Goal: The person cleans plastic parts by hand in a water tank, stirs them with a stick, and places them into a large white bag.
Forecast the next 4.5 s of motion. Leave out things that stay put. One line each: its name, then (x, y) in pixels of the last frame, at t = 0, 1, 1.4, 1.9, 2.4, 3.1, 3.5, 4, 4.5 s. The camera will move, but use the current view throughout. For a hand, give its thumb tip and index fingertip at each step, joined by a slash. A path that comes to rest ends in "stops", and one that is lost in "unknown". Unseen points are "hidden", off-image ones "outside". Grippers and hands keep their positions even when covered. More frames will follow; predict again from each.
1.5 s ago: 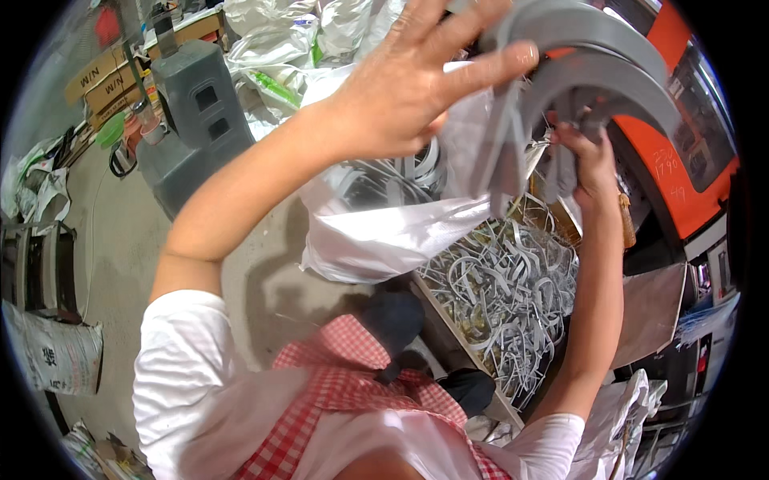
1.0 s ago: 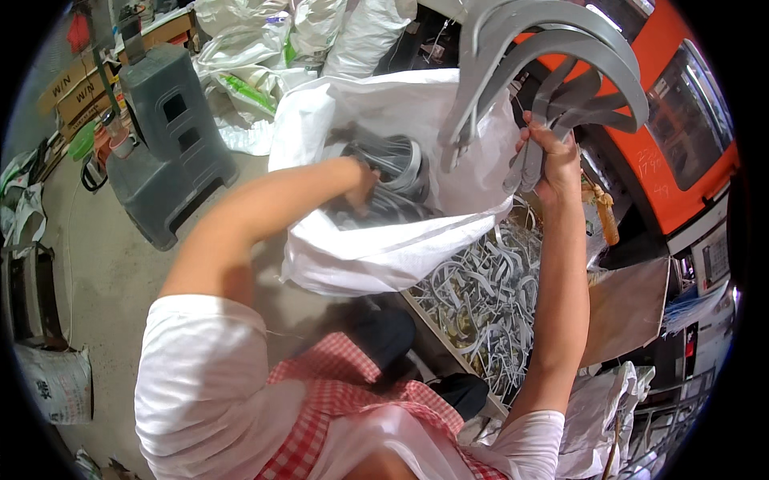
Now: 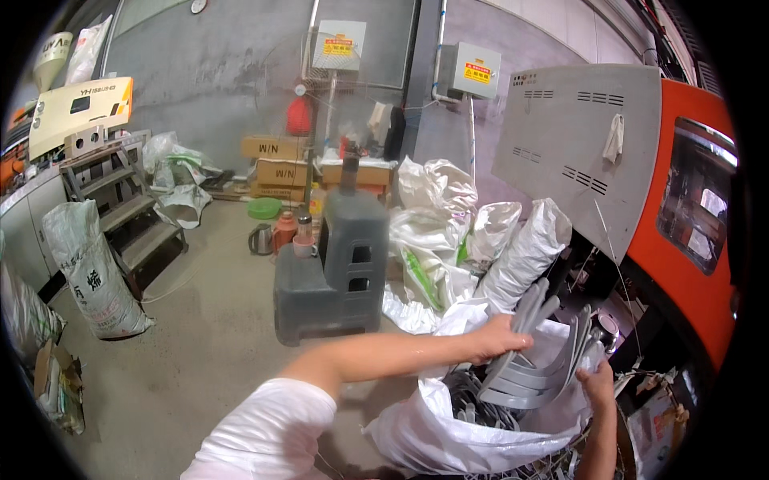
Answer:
bunch of curved grey plastic handles: hidden hidden hidden hidden hidden (551, 479) outside outside outside
left hand: (528, 345)/(529, 341) (540, 436)/(564, 411) outside outside outside (564, 468)/(559, 471) outside outside outside
right hand: (590, 363)/(595, 354) outside unknown

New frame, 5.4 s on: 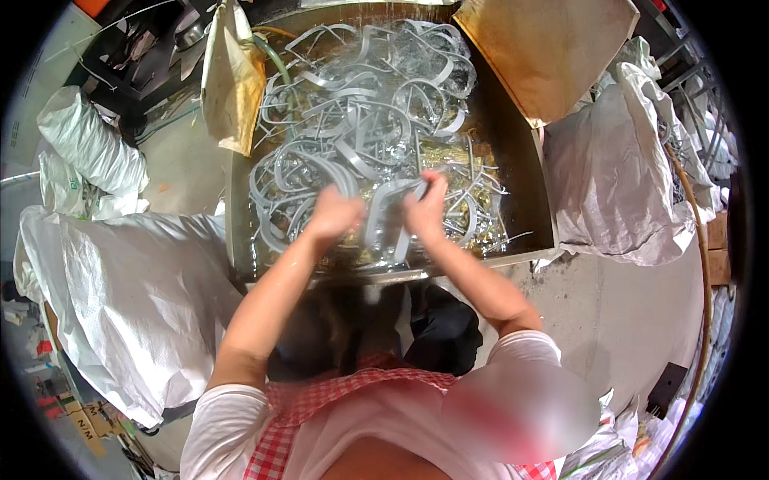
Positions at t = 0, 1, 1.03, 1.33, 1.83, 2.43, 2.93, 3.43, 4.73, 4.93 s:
bunch of curved grey plastic handles: (336, 182) (356, 209) (351, 202) (277, 182) (390, 162) (286, 157) (378, 187) (357, 192) (377, 166) (390, 135)
left hand: (360, 201)/(360, 198) (367, 233)/(374, 223) (362, 229)/(370, 218) (295, 180)/(295, 160) (395, 214)/(404, 189) (319, 160)/(316, 138) (379, 237)/(399, 198) (365, 220)/(380, 181) (298, 142)/(332, 143) (382, 183)/(313, 123)
right hand: (416, 190)/(425, 177) (438, 153)/(443, 156) (439, 150)/(440, 152) (509, 154)/(505, 157) (471, 132)/(470, 139) (454, 183)/(441, 176) (388, 170)/(375, 151) (386, 186)/(378, 151) (392, 139)/(388, 130) (409, 119)/(406, 111)

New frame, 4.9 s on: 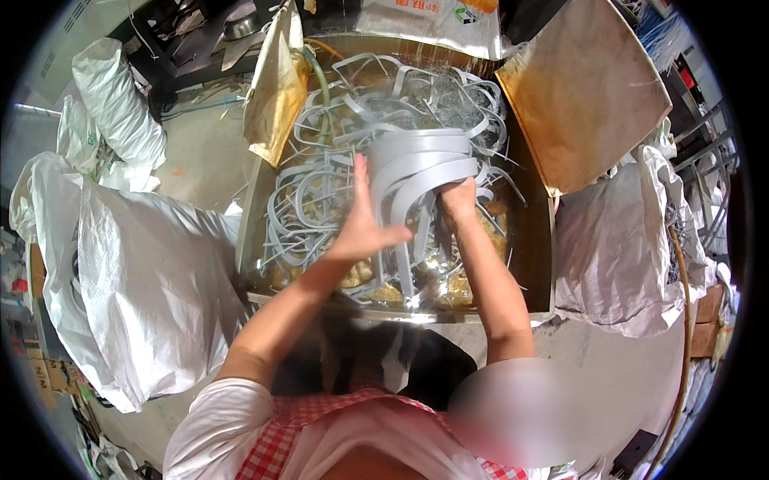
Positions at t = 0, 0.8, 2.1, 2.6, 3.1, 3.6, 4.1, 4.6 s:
bunch of curved grey plastic handles: (418, 180) (366, 139) (21, 275) (119, 333) (120, 366) hidden hidden hidden
left hand: (411, 228)/(355, 156) (336, 171)/(318, 140) (98, 396)/(50, 366) (104, 401)/(100, 400) (281, 394)/(284, 381) (386, 267)/(384, 262) (378, 259)/(371, 251) (395, 226)/(410, 180)
right hand: (439, 168)/(437, 160) (443, 227)/(441, 214) (41, 224)/(42, 203) (126, 304)/(109, 278) (432, 183)/(439, 164) (406, 281)/(421, 252) (385, 269)/(378, 262) (408, 267)/(401, 257)

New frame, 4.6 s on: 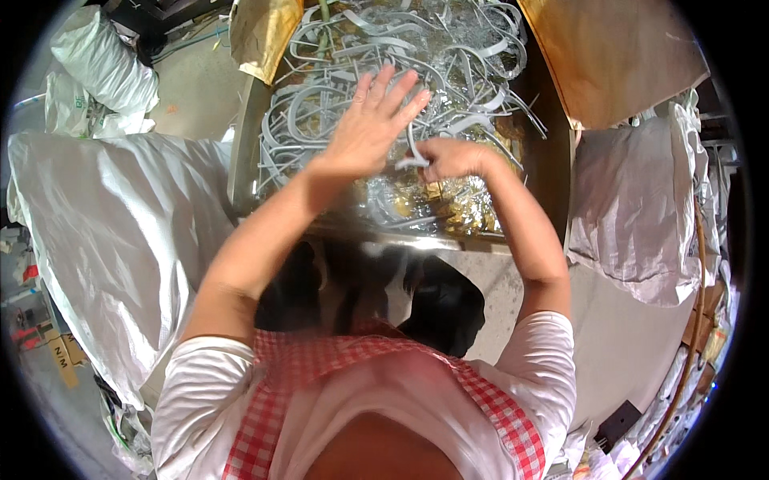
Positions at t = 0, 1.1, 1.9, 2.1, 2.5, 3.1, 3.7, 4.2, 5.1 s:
bunch of curved grey plastic handles: hidden (376, 182) (428, 137) (412, 131) (412, 130) (306, 76) (358, 102) (398, 127) (305, 37)
left hand: (399, 140)/(417, 89) (372, 152)/(374, 141) (407, 167)/(414, 154) (384, 182)/(399, 179) (371, 183)/(381, 178) (321, 120)/(317, 116) (400, 145)/(397, 120) (403, 150)/(409, 114) (300, 92)/(287, 82)
right hand: (413, 187)/(406, 176) (408, 230)/(396, 212) (472, 148)/(467, 141) (472, 138)/(462, 131) (511, 126)/(500, 124) (582, 153)/(582, 152) (453, 139)/(457, 113) (423, 106)/(417, 94) (418, 135)/(393, 114)

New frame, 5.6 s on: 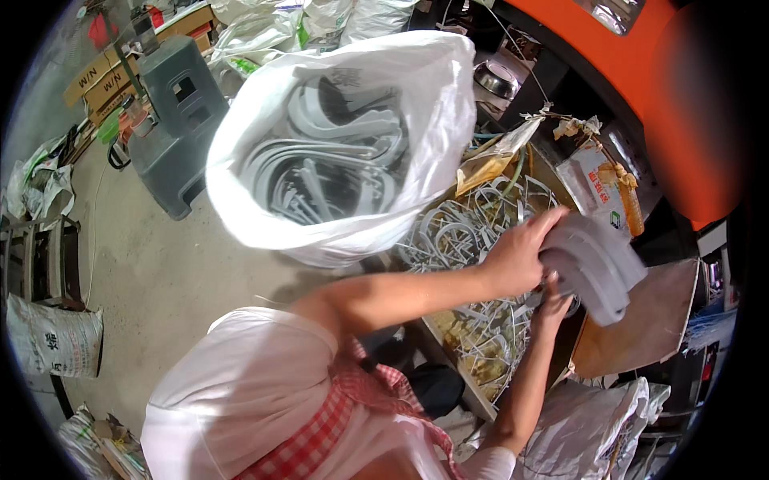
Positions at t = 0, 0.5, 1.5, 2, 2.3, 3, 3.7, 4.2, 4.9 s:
bunch of curved grey plastic handles: (589, 266) (392, 38) (330, 147) hidden hidden hidden hidden hidden hidden
bunch of curved grey plastic handles: hidden hidden hidden hidden (469, 281) (538, 265) (536, 268) (506, 283) (498, 278)
left hand: (548, 260)/(565, 212) (311, 12)/outside (537, 261)/(535, 258) (414, 305)/(413, 302) (468, 273)/(469, 275) (524, 255)/(524, 261) (525, 281)/(540, 269) (519, 270)/(514, 275) (513, 250)/(519, 257)
right hand: (546, 276)/(559, 263) (402, 235)/(400, 222) (454, 337)/(459, 326) (448, 305)/(452, 298) (488, 292)/(491, 289) (527, 276)/(529, 272) (539, 317)/(539, 318) (534, 322)/(533, 325) (496, 309)/(504, 304)

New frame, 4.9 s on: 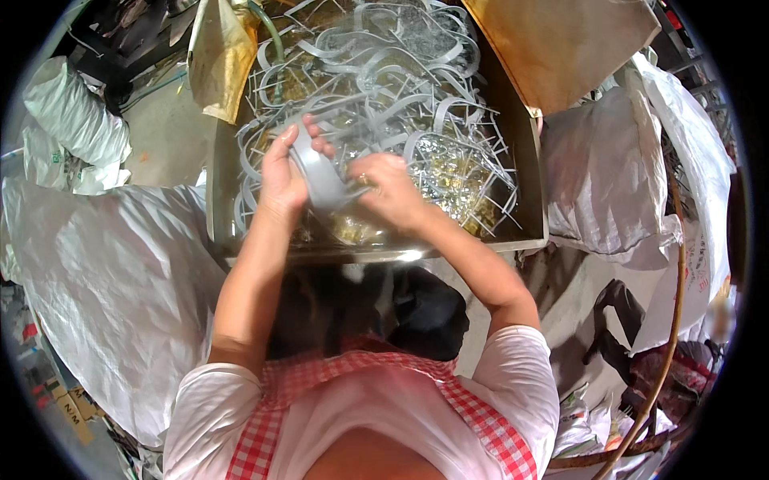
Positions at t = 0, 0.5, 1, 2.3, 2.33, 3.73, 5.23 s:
bunch of curved grey plastic handles: (317, 170) (298, 130) (330, 152) (297, 148) (291, 150) (314, 135) (388, 127)
left hand: (290, 128)/(311, 118) (342, 161)/(338, 163) (376, 194)/(379, 168) (298, 155)/(319, 114) (284, 155)/(311, 111) (341, 129)/(345, 108) (327, 102)/(333, 97)
right hand: (367, 183)/(371, 165) (379, 154)/(423, 145) (413, 112)/(414, 105) (419, 158)/(434, 130) (411, 159)/(426, 128) (406, 161)/(408, 156) (417, 116)/(417, 107)

